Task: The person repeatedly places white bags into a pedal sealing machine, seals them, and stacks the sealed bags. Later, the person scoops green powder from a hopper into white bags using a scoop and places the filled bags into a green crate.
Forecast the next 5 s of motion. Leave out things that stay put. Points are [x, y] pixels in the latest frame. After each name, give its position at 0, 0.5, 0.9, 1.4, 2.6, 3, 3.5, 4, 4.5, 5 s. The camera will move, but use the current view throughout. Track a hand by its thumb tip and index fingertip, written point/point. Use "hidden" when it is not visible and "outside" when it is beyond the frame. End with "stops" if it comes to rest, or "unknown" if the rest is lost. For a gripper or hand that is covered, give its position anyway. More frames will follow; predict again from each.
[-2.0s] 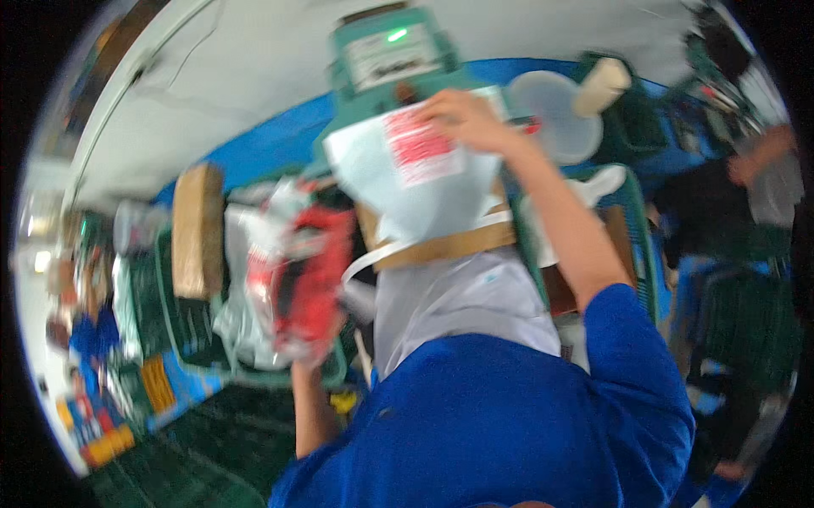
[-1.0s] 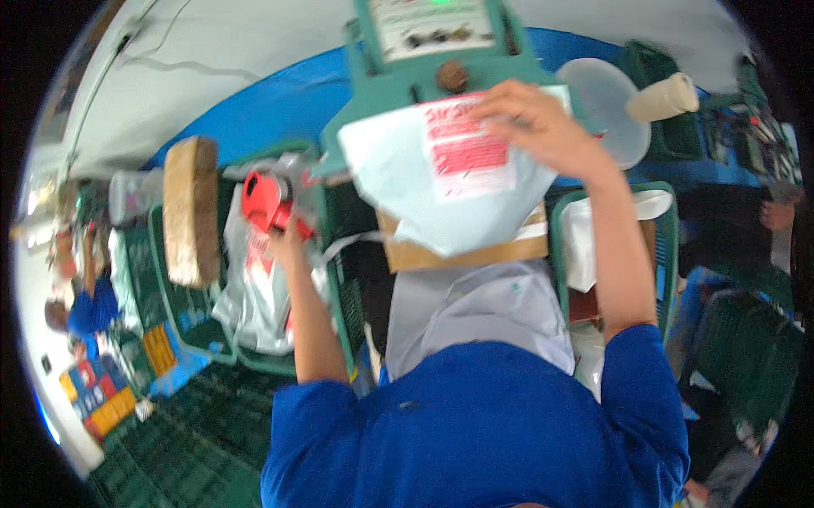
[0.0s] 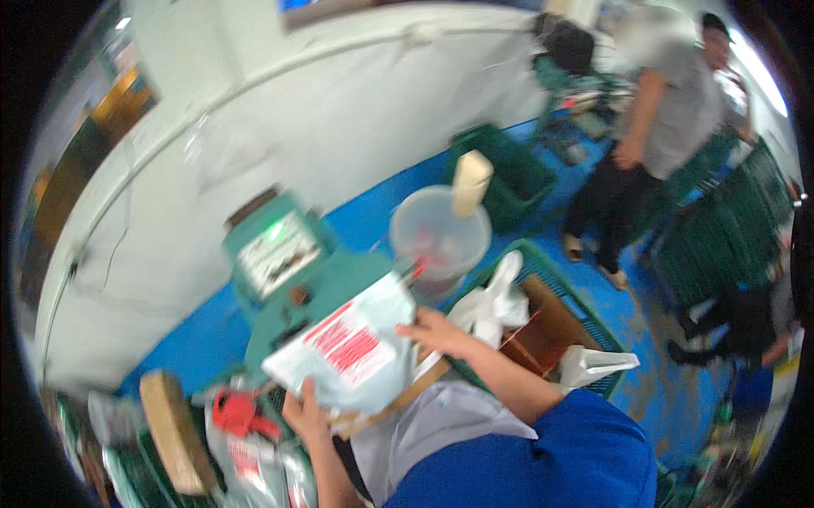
white bag with red print: [350, 349] [378, 354] [376, 368] [353, 362] [332, 384] [242, 493] [267, 507] stops
white bag with red print: [505, 290] [505, 290] [505, 290] [505, 290] [505, 290] [505, 290] [505, 289] [521, 295] [573, 261] [375, 325]
left hand: [308, 382]/[307, 375] [235, 497]/[251, 495] [326, 393]/[323, 389] [389, 349]/[386, 346] [297, 422]/[266, 403] [157, 497]/[152, 494] [470, 303]/[478, 293] [500, 270]/[498, 270] [519, 223]/[523, 211] [209, 326]/[174, 320]
right hand: [395, 327]/[406, 321] [407, 306]/[407, 307] [406, 320]/[406, 318] [402, 313]/[399, 313] [381, 356]/[378, 343] [295, 477]/[284, 461] [523, 313]/[529, 306] [554, 298]/[557, 299] [643, 234]/[657, 243] [479, 207]/[522, 214]

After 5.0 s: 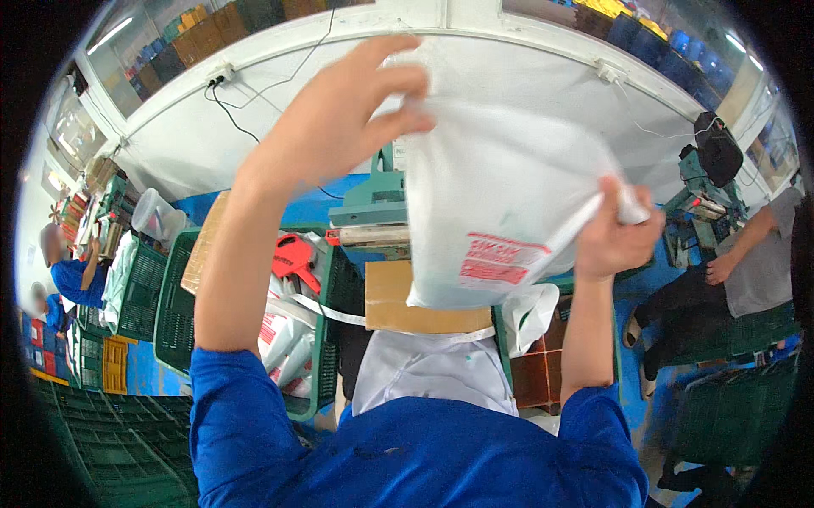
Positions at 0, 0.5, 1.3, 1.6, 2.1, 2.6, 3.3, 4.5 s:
red label gun: [293, 257] [293, 257] [293, 257] [293, 257] [293, 257] [293, 257] [293, 257] [261, 263]
white bag with red print: [496, 210] [434, 232] [425, 237] [430, 253] [443, 289] [445, 308] [433, 298] [428, 259]
left hand: [418, 119]/[398, 101] [326, 205]/[310, 207] [367, 249]/[369, 241] [378, 265]/[381, 268] [386, 276]/[390, 277] [385, 278]/[386, 293] [369, 254]/[378, 262] [291, 299]/[277, 286]
right hand: [599, 176]/[622, 197] [502, 240]/[510, 218] [493, 251]/[489, 250] [497, 263]/[501, 282] [499, 266]/[494, 269] [500, 274]/[495, 281] [494, 248]/[488, 250] [451, 233]/[443, 221]

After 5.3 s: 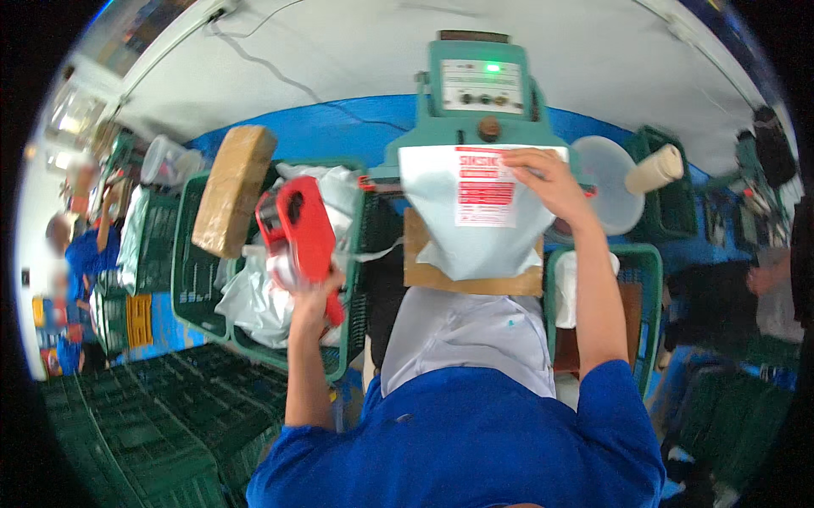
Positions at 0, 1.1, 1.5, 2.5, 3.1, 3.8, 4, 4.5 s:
red label gun: [299, 235] [310, 191] stops
white bag with red print: [477, 210] [513, 246] [498, 252] [469, 221] [482, 225] [380, 293] [275, 284] [306, 264]
white bag with red print: [566, 286] [566, 286] [566, 286] [566, 286] [566, 286] [566, 286] [566, 286] [593, 296]
left hand: [343, 276]/[336, 262] [446, 239]/[438, 233] [436, 242]/[434, 250] [581, 228]/[578, 203] [414, 174]/[405, 166] [343, 261]/[338, 246] [215, 222]/[215, 215] [577, 278]/[586, 275]
right hand: [516, 173]/[508, 165] [569, 246]/[566, 240] [551, 252]/[550, 245] [552, 228]/[542, 229] [546, 230]/[542, 230] [424, 255]/[422, 258] [389, 290]/[386, 276] [566, 342]/[570, 336]

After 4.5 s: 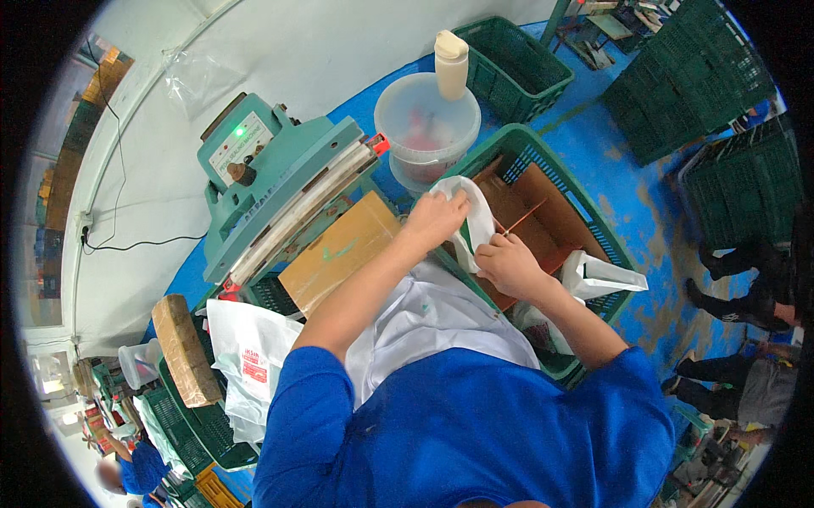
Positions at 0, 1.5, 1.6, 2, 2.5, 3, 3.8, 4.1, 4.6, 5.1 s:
white bag with red print: [466, 222] [223, 294] [226, 289] [258, 236] [316, 255] [338, 269] [338, 262] [337, 256] [327, 267] [283, 247]
left hand: [448, 216]/[455, 206] [178, 313]/[162, 332] [180, 303]/[166, 323] [253, 293]/[238, 273] [291, 294]/[303, 309] [297, 285]/[302, 280] [271, 268]/[287, 274] [262, 257]/[274, 254] [301, 304]/[308, 298] [212, 271]/[212, 284]
right hand: [486, 275]/[485, 268] [309, 134]/[309, 111] [307, 139]/[308, 105] [330, 169]/[330, 160] [377, 206]/[394, 214] [378, 206]/[381, 208] [371, 175]/[371, 185] [363, 163]/[361, 171] [387, 221]/[390, 225] [300, 226]/[287, 208]

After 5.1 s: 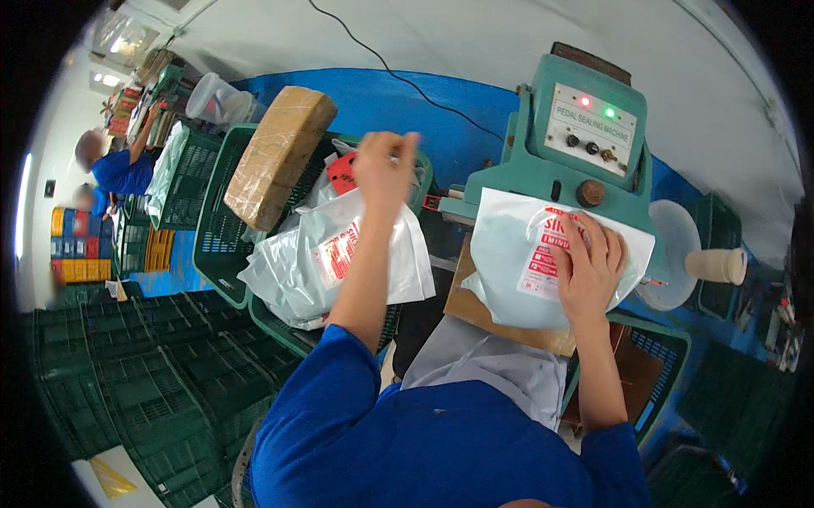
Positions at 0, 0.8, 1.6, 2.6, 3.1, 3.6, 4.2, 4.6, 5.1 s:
red label gun: [341, 174] [327, 176] [517, 306] [365, 180] stops
white bag with red print: [544, 260] [545, 261] [540, 247] [506, 263] [556, 272] [517, 270] [525, 289] [531, 272] [535, 277]
left hand: [421, 150]/[406, 159] [341, 203]/[340, 196] [463, 327]/[471, 293] [392, 237]/[384, 222] [516, 244]/[491, 228] [455, 244]/[447, 239] [460, 255]/[458, 251] [624, 329]/[629, 310] [478, 213]/[463, 189]
right hand: [561, 251]/[572, 224] [557, 243]/[569, 220] [586, 230]/[577, 216] [555, 270]/[562, 248] [607, 263]/[616, 263] [576, 291]/[576, 281] [592, 300]/[584, 295] [609, 290]/[600, 282] [597, 288]/[592, 282]

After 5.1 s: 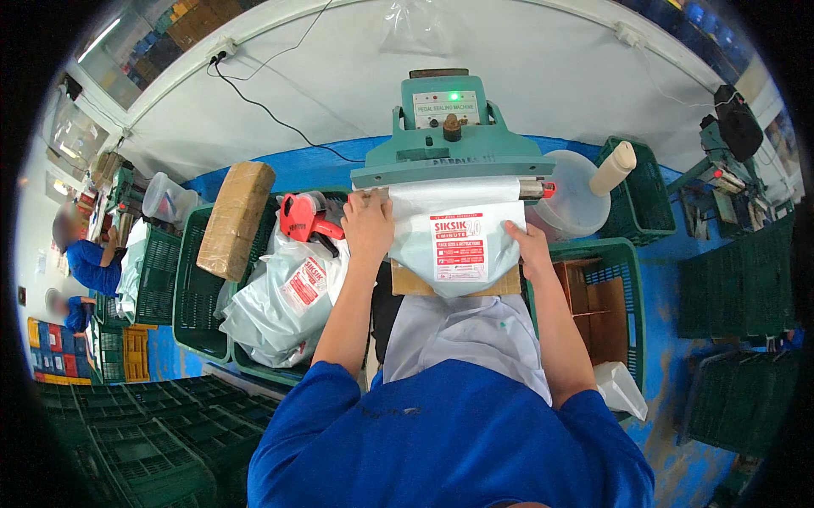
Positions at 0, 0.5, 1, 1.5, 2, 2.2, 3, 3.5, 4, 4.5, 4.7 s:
white bag with red print: [455, 239] [457, 229] [299, 272] [305, 311] stops
white bag with red print: [618, 389] [618, 389] [618, 389] [614, 391] [613, 391] [628, 379] [478, 209] [452, 189] [459, 182] [460, 176] [458, 226]
left hand: [391, 204]/[377, 195] [393, 244]/[378, 217] [223, 243]/[212, 237] [551, 311]/[553, 305] [604, 382]/[606, 379] [631, 367]/[630, 362] [413, 180]/[355, 167] [341, 177]/[327, 163] [362, 149]/[341, 122] [383, 189]/[389, 189] [395, 226]/[398, 235]
right hand: [507, 224]/[505, 226] [515, 226]/[512, 224] [368, 271]/[362, 263] [620, 391]/[624, 381] [637, 415]/[638, 407] [657, 420]/[659, 412] [573, 174]/[585, 166] [581, 152]/[585, 137] [529, 176]/[529, 172] [530, 191]/[524, 197] [521, 223]/[518, 237]

